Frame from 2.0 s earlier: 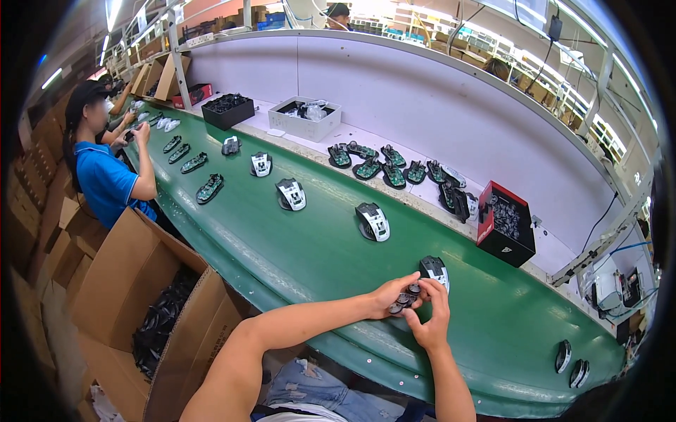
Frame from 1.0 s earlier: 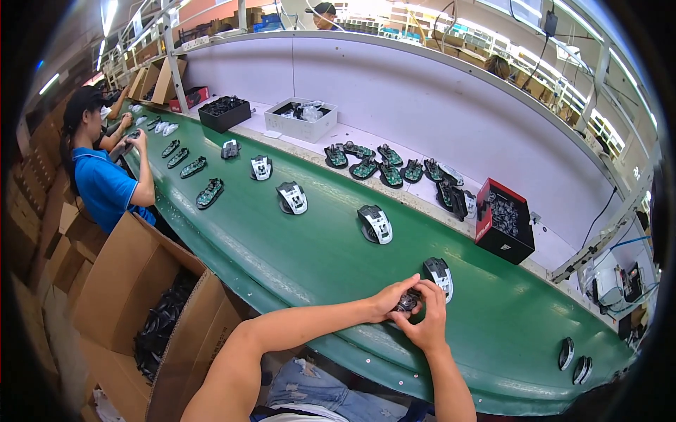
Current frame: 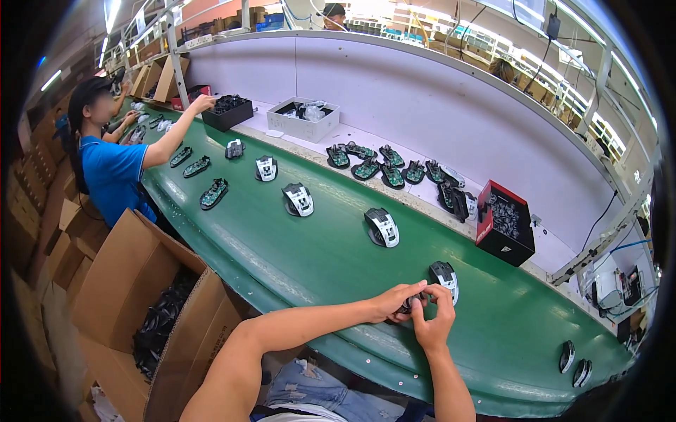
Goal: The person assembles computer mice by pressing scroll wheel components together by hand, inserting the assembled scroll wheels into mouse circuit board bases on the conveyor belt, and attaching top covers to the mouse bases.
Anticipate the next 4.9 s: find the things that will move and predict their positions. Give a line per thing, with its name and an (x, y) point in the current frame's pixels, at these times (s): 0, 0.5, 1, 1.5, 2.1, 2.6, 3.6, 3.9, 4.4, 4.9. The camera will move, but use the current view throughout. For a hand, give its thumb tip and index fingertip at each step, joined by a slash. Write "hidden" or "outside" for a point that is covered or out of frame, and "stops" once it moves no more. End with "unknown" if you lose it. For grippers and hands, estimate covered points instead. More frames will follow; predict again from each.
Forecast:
right hand: (416, 302)/(427, 290) (412, 303)/(424, 289) (414, 302)/(422, 289) (419, 299)/(422, 287) (424, 299)/(426, 288) (431, 293)/(432, 287) (419, 296)/(424, 285) stops

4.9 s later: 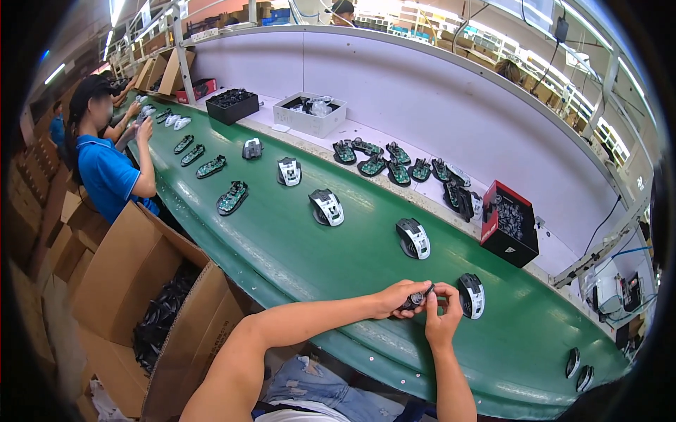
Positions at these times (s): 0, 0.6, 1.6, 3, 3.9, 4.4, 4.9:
handful of scroll wheels: (413, 301) (412, 301) hidden hidden (415, 299) (414, 281) (416, 286)
scroll wheel: (431, 290) (430, 292) hidden (439, 286) (441, 294) stops
mouse base with circuit board: (232, 197) (232, 197) (232, 197) (439, 314) stops
black and silver mouse cover: (471, 295) (471, 295) (475, 295) (487, 302) stops
left hand: (428, 280)/(420, 304) (428, 279)/(425, 300) (274, 164)/(261, 174) (436, 275)/(423, 289) (434, 281)/(416, 304) (429, 259)/(419, 285) (432, 264)/(420, 289)
right hand: (432, 294)/(435, 290) (431, 295)/(434, 286) (464, 293)/(474, 278) (442, 293)/(444, 281) (437, 300)/(444, 284) (447, 302)/(451, 286) (445, 302)/(447, 286)

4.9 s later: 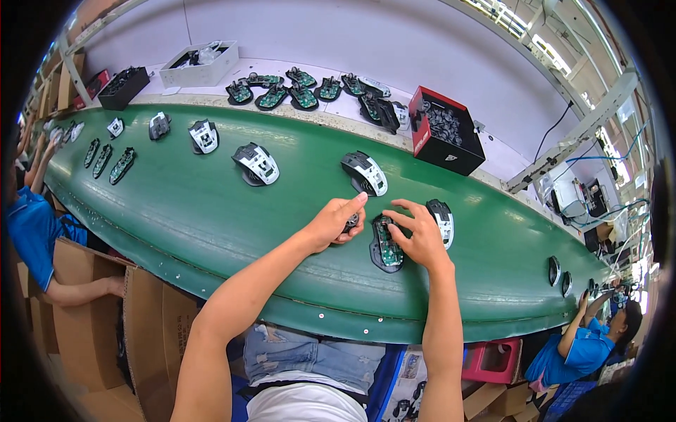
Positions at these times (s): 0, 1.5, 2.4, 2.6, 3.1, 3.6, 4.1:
handful of scroll wheels: (351, 222) (362, 239) (348, 212) (330, 189) (331, 189) (343, 193) (351, 186)
scroll wheel: (384, 220) (384, 222) (363, 206) hidden hidden hidden hidden
mouse base with circuit board: (387, 245) (383, 247) (369, 230) (369, 230) hidden hidden hidden
black and silver mouse cover: (441, 223) (441, 223) (418, 210) (371, 217) (372, 218) (374, 218) (382, 218)
left hand: (363, 193)/(357, 224) (371, 236)/(378, 220) (355, 207)/(353, 203) (341, 184)/(338, 185) (342, 182)/(336, 189) (350, 186)/(345, 192) (356, 183)/(350, 190)
right hand: (390, 230)/(387, 212) (389, 231)/(389, 219) (406, 215)/(414, 192) (367, 218)/(377, 190) (371, 226)/(380, 197) (375, 226)/(370, 207) (388, 220)/(382, 205)

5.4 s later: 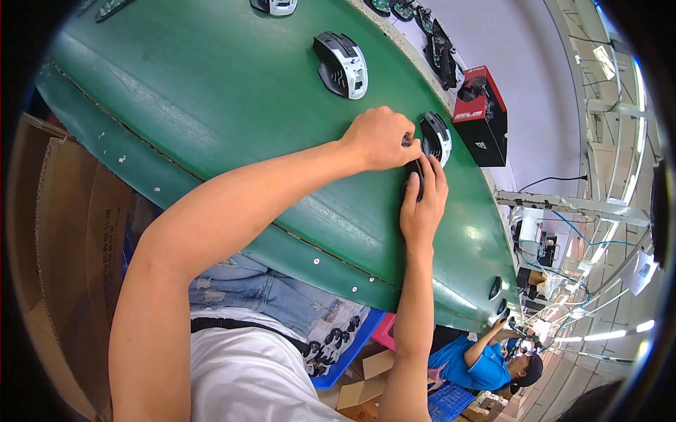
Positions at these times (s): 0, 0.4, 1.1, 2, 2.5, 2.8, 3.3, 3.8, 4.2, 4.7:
handful of scroll wheels: (407, 140) (411, 147) (403, 144) (396, 162) (388, 171) (383, 162) (383, 163) (387, 160) stops
mouse base with circuit board: hidden hidden (416, 195) (433, 193) (431, 208) (442, 211) (441, 211) hidden hidden hidden
black and silver mouse cover: (416, 178) (415, 189) (425, 187) hidden hidden hidden hidden (416, 194) (427, 193) (423, 195)
left hand: (415, 144)/(401, 144) (415, 150)/(402, 150) (411, 148)/(396, 148) (412, 172)/(402, 167) (408, 184)/(392, 184) (406, 172)/(388, 177) (405, 171)/(386, 177) (406, 168)/(391, 168) (406, 173)/(398, 168) (411, 178)/(397, 171)
right hand: (417, 177)/(422, 157) (421, 178)/(422, 158) (441, 162)/(438, 145) (457, 192)/(436, 168) (455, 200)/(432, 166) (462, 199)/(443, 169) (463, 202)/(446, 169) (419, 189)/(435, 172) (414, 199)/(448, 177) (410, 199)/(443, 173)

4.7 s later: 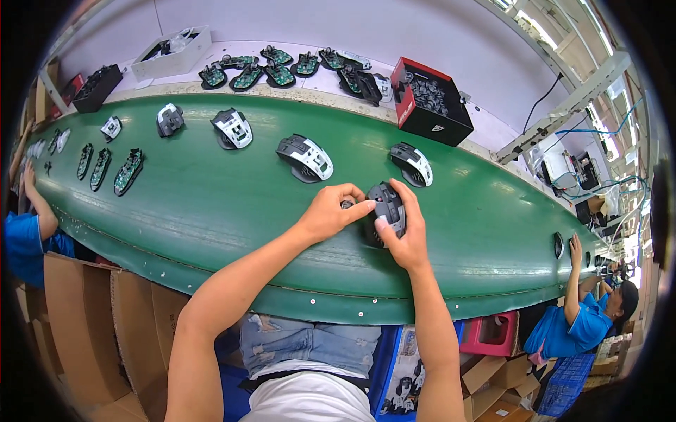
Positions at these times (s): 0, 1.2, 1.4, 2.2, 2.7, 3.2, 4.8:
handful of scroll wheels: (346, 203) (349, 207) (348, 210) (349, 208) (350, 209) (349, 210) (354, 214)
black and silver mouse cover: (387, 213) (389, 211) (387, 212) (393, 210) (394, 210) (397, 211) (406, 214)
right hand: (378, 223)/(393, 185) (381, 218)/(393, 194) (379, 218)/(390, 195) (385, 214)/(397, 192) (386, 214)/(398, 194) (389, 213)/(400, 192) (402, 218)/(414, 195)

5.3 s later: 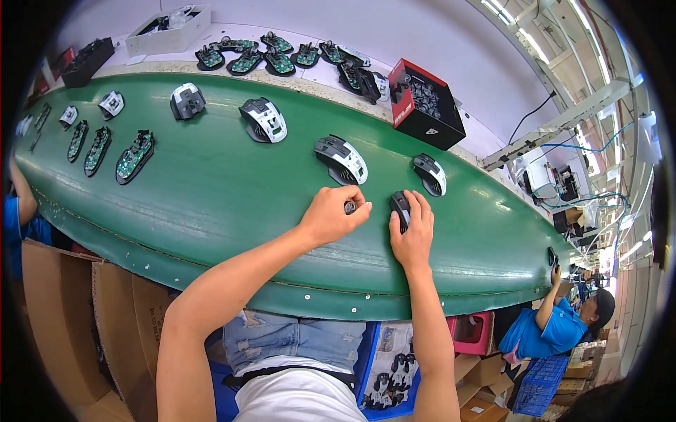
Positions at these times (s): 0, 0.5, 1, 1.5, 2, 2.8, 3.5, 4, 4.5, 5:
handful of scroll wheels: (350, 207) (349, 205) (349, 205) (347, 206) (355, 211) (292, 143) (316, 179) (335, 206) (325, 195) hidden
black and silver mouse cover: (402, 210) (404, 210) (405, 211) (409, 212) (458, 235) (471, 250) stops
black and silver mouse cover: (430, 174) (430, 174) (430, 174) (430, 174) (430, 174) (403, 175) (422, 179) (415, 179) stops
mouse base with circuit board: (134, 156) (134, 156) (134, 156) (134, 156) (134, 156) (134, 156) (276, 224) (345, 255) (345, 255) (351, 254)
left hand: (369, 207)/(358, 207) (368, 205)/(357, 206) (367, 206)/(356, 208) (366, 206)/(355, 207) (371, 210)/(360, 214) (302, 145)/(294, 136) (269, 202)/(229, 197) (348, 171)/(345, 204) (348, 190)/(327, 202) (346, 241)/(358, 222)

